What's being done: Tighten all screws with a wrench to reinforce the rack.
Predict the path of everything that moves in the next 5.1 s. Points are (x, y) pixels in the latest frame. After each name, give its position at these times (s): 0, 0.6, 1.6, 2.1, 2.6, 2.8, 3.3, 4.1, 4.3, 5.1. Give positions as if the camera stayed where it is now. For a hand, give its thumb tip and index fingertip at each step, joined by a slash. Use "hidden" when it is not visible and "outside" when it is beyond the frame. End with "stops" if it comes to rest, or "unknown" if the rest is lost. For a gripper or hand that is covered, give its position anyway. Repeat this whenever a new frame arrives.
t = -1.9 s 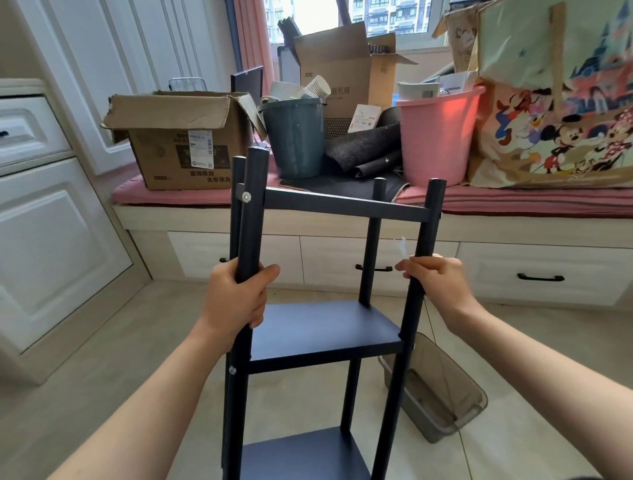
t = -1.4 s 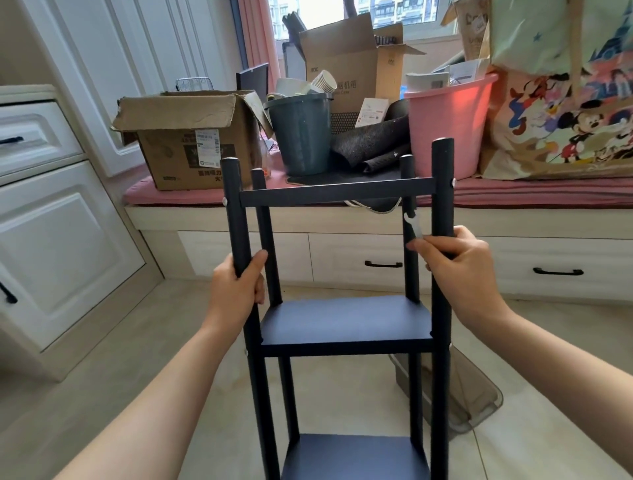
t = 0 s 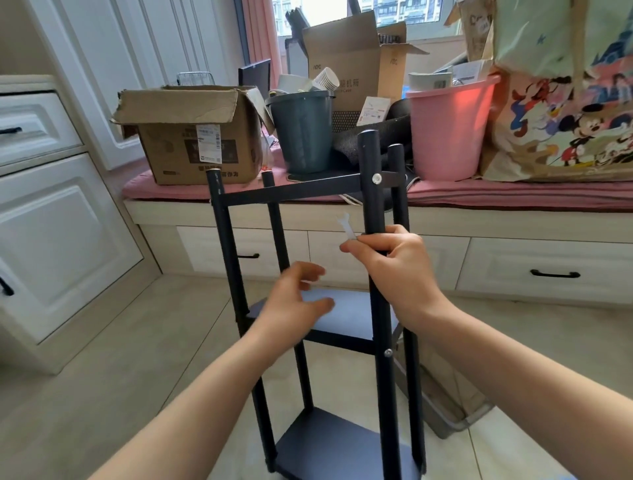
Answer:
black three-tier metal rack: (336, 319) (337, 319) (323, 325) (316, 323) (318, 326) (316, 327) (309, 329) (314, 323) stops
small silver wrench: (348, 229) (329, 228) (320, 214) (312, 208) (302, 206) (293, 205) (284, 204) (303, 206) stops
left hand: (332, 297)/(327, 270) (374, 294)/(374, 298) (322, 282)/(313, 307) (312, 282)/(287, 314) (308, 282)/(281, 316) (303, 283)/(274, 314) (291, 295)/(272, 314) (296, 293)/(274, 311) stops
right hand: (346, 241)/(341, 242) (331, 244)/(324, 250) (321, 225)/(313, 231) (315, 217)/(311, 230) (303, 214)/(298, 219) (293, 214)/(291, 225) (279, 203)/(276, 208) (308, 213)/(301, 227) (305, 216)/(303, 237) (304, 212)/(299, 224)

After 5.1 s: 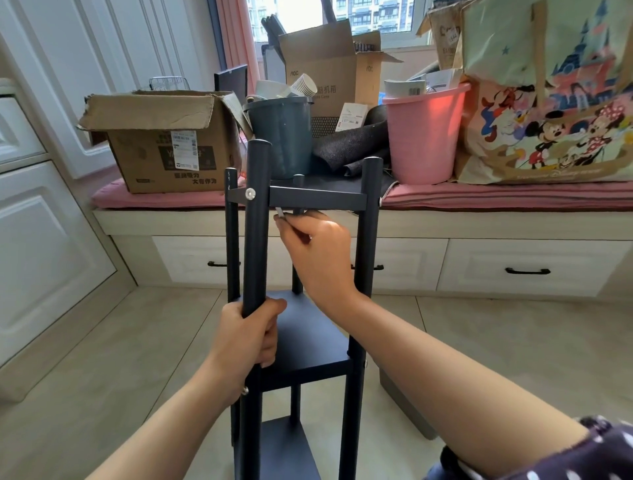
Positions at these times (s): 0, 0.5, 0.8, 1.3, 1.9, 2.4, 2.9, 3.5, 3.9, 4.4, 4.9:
black three-tier metal rack: (299, 335) (294, 338) (290, 341) (288, 334) (288, 331) (295, 329) (323, 321) (319, 321) (291, 330) (291, 323) (311, 324)
small silver wrench: (280, 213) (265, 213) (258, 213) (279, 226) (343, 244) (341, 229) (362, 222) (322, 228) (282, 241) (308, 229) (313, 223)
left hand: (281, 307)/(257, 328) (274, 310)/(249, 333) (269, 310)/(243, 332) (263, 302)/(239, 325) (260, 300)/(238, 322) (262, 295)/(243, 314) (285, 283)/(271, 296) (296, 296)/(279, 252) (325, 302)/(331, 305) (287, 283)/(283, 300) (304, 297)/(300, 312)
right hand: (285, 221)/(280, 233) (266, 219)/(265, 236) (255, 215)/(252, 229) (286, 243)/(282, 256) (341, 261)/(330, 270) (339, 250)/(331, 255) (359, 244)/(352, 249) (324, 247)/(317, 249) (284, 257)/(279, 258) (313, 245)/(304, 250) (320, 239)/(310, 240)

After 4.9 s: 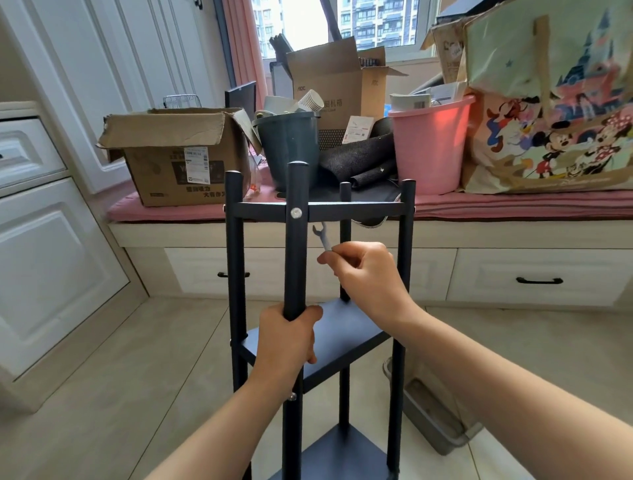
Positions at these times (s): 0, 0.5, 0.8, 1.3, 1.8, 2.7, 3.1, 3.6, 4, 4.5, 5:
small silver wrench: (322, 238) (328, 232) (319, 232) (297, 232) (304, 232) (317, 231) (311, 228) (308, 227) (309, 226) (306, 229) (350, 246)
left hand: (315, 310)/(311, 325) (321, 314)/(316, 326) (317, 317)/(310, 330) (304, 319)/(293, 337) (299, 318)/(289, 338) (310, 311)/(298, 337) (308, 291)/(300, 336) (310, 290)/(309, 317) (305, 290)/(305, 319) (296, 284)/(303, 315) (300, 272)/(313, 308)
right hand: (330, 253)/(320, 254) (331, 239)/(325, 247) (324, 237)/(321, 244) (296, 236)/(292, 238) (284, 231)/(279, 237) (323, 240)/(319, 241) (316, 236)/(312, 243) (310, 232)/(306, 237) (308, 230)/(305, 231) (304, 235)/(299, 239) (346, 261)/(339, 264)

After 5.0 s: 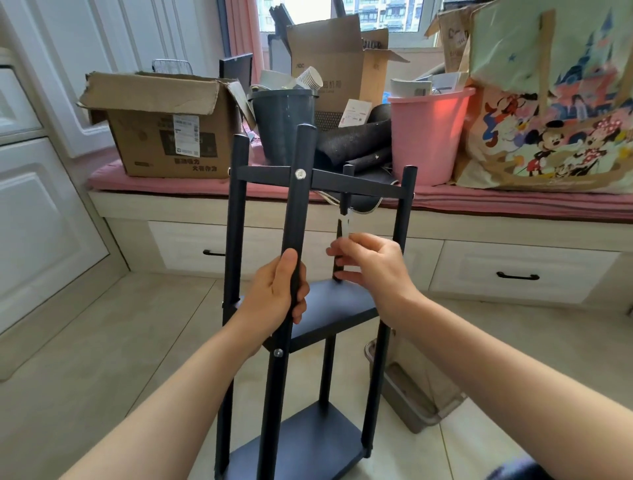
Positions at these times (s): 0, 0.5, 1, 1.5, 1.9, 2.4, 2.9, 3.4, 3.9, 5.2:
black three-tier metal rack: (312, 312) (320, 309) (312, 306) (306, 303) (306, 296) (309, 286) (306, 286) (320, 280) (333, 278) (338, 277)
small silver wrench: (345, 225) (335, 199) (330, 192) (332, 188) (337, 203) (336, 310) (306, 313) (309, 304) (312, 297) (321, 290)
left hand: (294, 247)/(304, 284) (333, 266)/(337, 276) (338, 342)/(310, 337) (345, 351)/(317, 337) (327, 340)/(326, 351) (324, 327)/(318, 325) (305, 325)/(297, 319) (329, 321)/(321, 316) (312, 316)/(304, 308) (314, 313)/(307, 303)
right hand: (340, 239)/(332, 241) (333, 221)/(323, 223) (326, 215)/(319, 215) (323, 206)/(318, 207) (329, 221)/(327, 219) (340, 326)/(330, 328) (312, 324)/(302, 323) (310, 311)/(301, 310) (315, 307)/(309, 300) (323, 296)/(315, 291)

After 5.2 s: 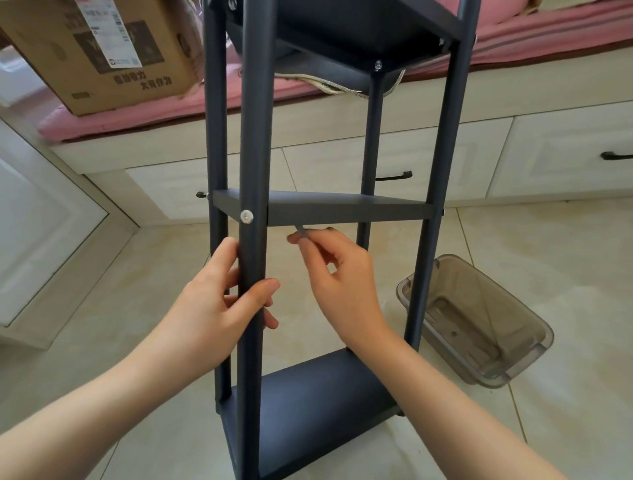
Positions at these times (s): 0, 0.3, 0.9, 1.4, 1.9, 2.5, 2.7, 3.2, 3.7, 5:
black three-tier metal rack: (316, 208) (310, 206) (304, 209) (309, 210) (305, 205) (261, 218) (246, 225) (243, 244) (253, 224) (253, 221)
small silver wrench: (302, 232) (285, 234) (276, 229) (294, 233) (310, 237) (352, 236) (335, 239) (317, 266) (316, 246) (274, 213)
left hand: (278, 279)/(269, 261) (274, 274)/(265, 258) (273, 273)/(265, 254) (278, 276)/(269, 260) (251, 267)/(246, 257) (178, 283)/(175, 265) (165, 292)/(161, 271) (168, 302)/(160, 288) (188, 271)/(180, 262) (334, 352)/(320, 290)
right hand: (306, 242)/(292, 236) (292, 245)/(280, 242) (280, 236)/(277, 225) (267, 226)/(266, 222) (313, 253)/(302, 257) (351, 248)/(336, 253) (336, 255)/(321, 259) (320, 280)/(307, 286) (315, 264)/(303, 263) (277, 230)/(267, 225)

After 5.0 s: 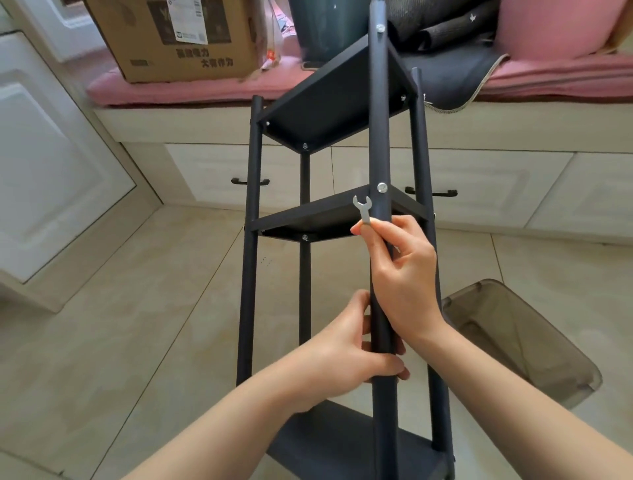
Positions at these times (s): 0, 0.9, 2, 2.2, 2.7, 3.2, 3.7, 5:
black three-tier metal rack: (338, 216) (355, 226) (389, 225) (398, 232) (415, 220) (407, 194) (386, 192) (384, 192)
small silver wrench: (364, 211) (395, 240) (360, 236) (373, 241) (400, 239) (370, 211) (342, 205) (342, 213)
left hand: (409, 363)/(393, 297) (375, 400)/(377, 337) (373, 314)/(361, 311) (380, 324)/(367, 311) (381, 304)/(370, 305) (338, 256)/(342, 277) (322, 252)/(321, 280) (320, 252)/(317, 285)
right hand: (364, 229)/(353, 222) (390, 261)/(376, 271) (371, 257)/(356, 268) (378, 264)/(367, 269) (399, 246)/(384, 247) (373, 225)/(359, 227) (347, 218)/(334, 217) (347, 225)/(336, 234)

